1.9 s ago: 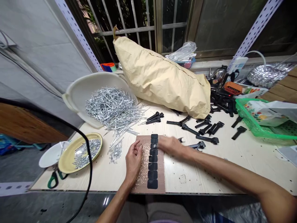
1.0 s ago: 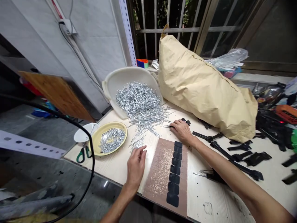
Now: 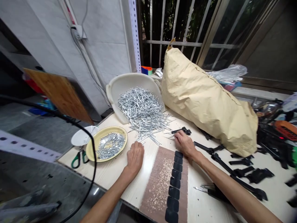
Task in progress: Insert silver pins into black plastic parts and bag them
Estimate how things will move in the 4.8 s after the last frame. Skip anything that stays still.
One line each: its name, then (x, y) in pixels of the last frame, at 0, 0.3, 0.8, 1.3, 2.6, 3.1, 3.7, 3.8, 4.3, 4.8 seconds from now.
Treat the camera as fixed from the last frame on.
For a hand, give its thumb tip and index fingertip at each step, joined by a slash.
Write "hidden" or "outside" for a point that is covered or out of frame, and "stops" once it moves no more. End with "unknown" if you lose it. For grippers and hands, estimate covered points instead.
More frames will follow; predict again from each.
black plastic part with silver pin: (184, 139) (182, 154) (184, 160) (185, 163) (190, 169) (191, 172) (195, 170) stops
left hand: (142, 147)/(143, 148) (152, 143)/(153, 148) (157, 149)/(158, 151) (158, 151)/(158, 153) (169, 158)/(165, 159) (169, 159)/(166, 160) (170, 158)/(167, 160) (170, 158)/(167, 159) (170, 158)/(168, 159) (172, 159)/(169, 162)
right hand: (177, 137)/(175, 137) (170, 150)/(163, 145) (169, 155)/(162, 150) (168, 157)/(162, 151) (174, 161)/(174, 165) (174, 163)/(175, 168) (177, 163)/(177, 165) stops

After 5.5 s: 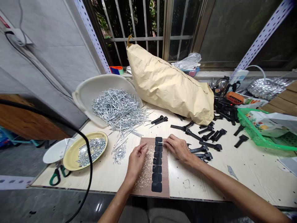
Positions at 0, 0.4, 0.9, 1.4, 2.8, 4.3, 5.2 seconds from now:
black plastic part with silver pin: (178, 145) (178, 141) (175, 163) (175, 155) (184, 140) stops
black plastic part with silver pin: (161, 121) (161, 121) (161, 121) (161, 121) (168, 124) (162, 147) (165, 149)
left hand: (148, 148)/(147, 143) (148, 150)/(147, 145) (147, 149)/(146, 145) (147, 149)/(146, 145) (124, 147)/(125, 148) (137, 145)/(138, 147) (142, 147)/(143, 148)
right hand: (166, 142)/(166, 143) (168, 149)/(168, 153) (167, 157)/(167, 160) (166, 155)/(167, 159) (161, 124)/(160, 124) (147, 149)/(141, 145) (150, 150)/(151, 150)

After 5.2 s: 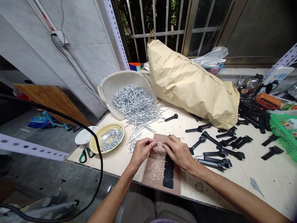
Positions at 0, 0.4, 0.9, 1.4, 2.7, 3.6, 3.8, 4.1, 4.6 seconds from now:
black plastic part with silver pin: (179, 147) (179, 150) (179, 151) (191, 142) (191, 161) (198, 151) (196, 152) (199, 158) (197, 150)
left hand: (157, 142)/(157, 143) (157, 144)/(157, 144) (159, 146)/(159, 147) (163, 143)/(162, 137) (161, 142)/(161, 138) (165, 145)/(165, 140) (176, 151)/(179, 148) (177, 150)/(178, 151) (162, 143)/(159, 137)
right hand: (165, 146)/(165, 146) (164, 147)/(164, 146) (166, 148)/(164, 148) (178, 142)/(179, 143) (180, 155)/(179, 159) (186, 149)/(185, 150) (183, 151)/(181, 152) (184, 154)/(186, 156) (180, 149)/(185, 151)

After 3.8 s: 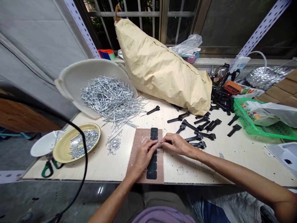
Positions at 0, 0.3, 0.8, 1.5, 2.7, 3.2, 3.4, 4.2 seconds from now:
black plastic part with silver pin: (174, 143) (177, 148) (175, 140) (191, 142) (189, 147) stops
black plastic part with silver pin: (153, 110) (153, 110) (153, 110) (153, 110) (156, 134) (154, 140) (155, 140) (158, 143)
left hand: (156, 145)/(159, 141) (157, 143)/(159, 144) (142, 139)/(140, 133) (141, 139)/(140, 133) (120, 135)/(122, 137) (128, 136)/(129, 138) (129, 136)/(130, 137) (134, 138)/(135, 137)
right hand: (163, 143)/(162, 145) (164, 146)/(167, 148) (161, 142)/(167, 143) (173, 142)/(178, 142) (143, 133)/(137, 130) (140, 140)/(134, 137) (141, 140)/(135, 137) (143, 141)/(144, 142)

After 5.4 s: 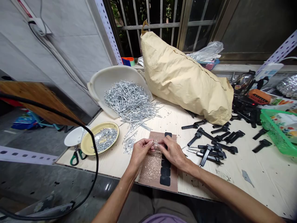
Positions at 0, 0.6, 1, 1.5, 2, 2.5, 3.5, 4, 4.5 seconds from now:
black plastic part with silver pin: (174, 149) (180, 150) (190, 142) (204, 160) (198, 164) (185, 164) stops
left hand: (155, 142)/(154, 141) (161, 143)/(160, 141) (160, 144)/(160, 142) (169, 166)/(172, 167) (164, 152)/(161, 153) (154, 152)/(153, 153) (158, 150)/(157, 149) (161, 150)/(160, 149) (161, 150)/(160, 149)
right hand: (160, 145)/(160, 145) (168, 144)/(166, 144) (177, 136)/(177, 137) (190, 154)/(184, 151) (184, 156)/(180, 154) (173, 153)/(171, 154) (168, 155)/(164, 153) (169, 156)/(167, 156) (167, 154)/(167, 158)

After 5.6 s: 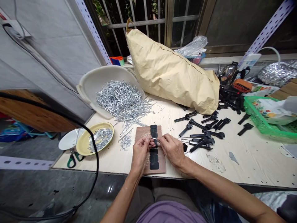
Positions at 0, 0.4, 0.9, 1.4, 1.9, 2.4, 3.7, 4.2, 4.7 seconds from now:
black plastic part with silver pin: (174, 145) (175, 144) (174, 146) (174, 146) (179, 158) (182, 157) (181, 145) (180, 146) (177, 130)
left hand: (151, 138)/(152, 138) (151, 139)/(151, 137) (151, 139)/(151, 138) (152, 139)/(153, 139) (160, 150)/(161, 151) (151, 146)/(153, 144) (160, 139)/(161, 141) (160, 140)/(161, 144) (149, 137)/(150, 133)
right hand: (162, 141)/(160, 142) (159, 142)/(159, 143) (159, 142)/(158, 142) (159, 142)/(159, 142) (167, 154)/(166, 155) (170, 152)/(168, 152) (167, 141)/(167, 142) (167, 143)/(166, 144) (165, 134)/(166, 136)

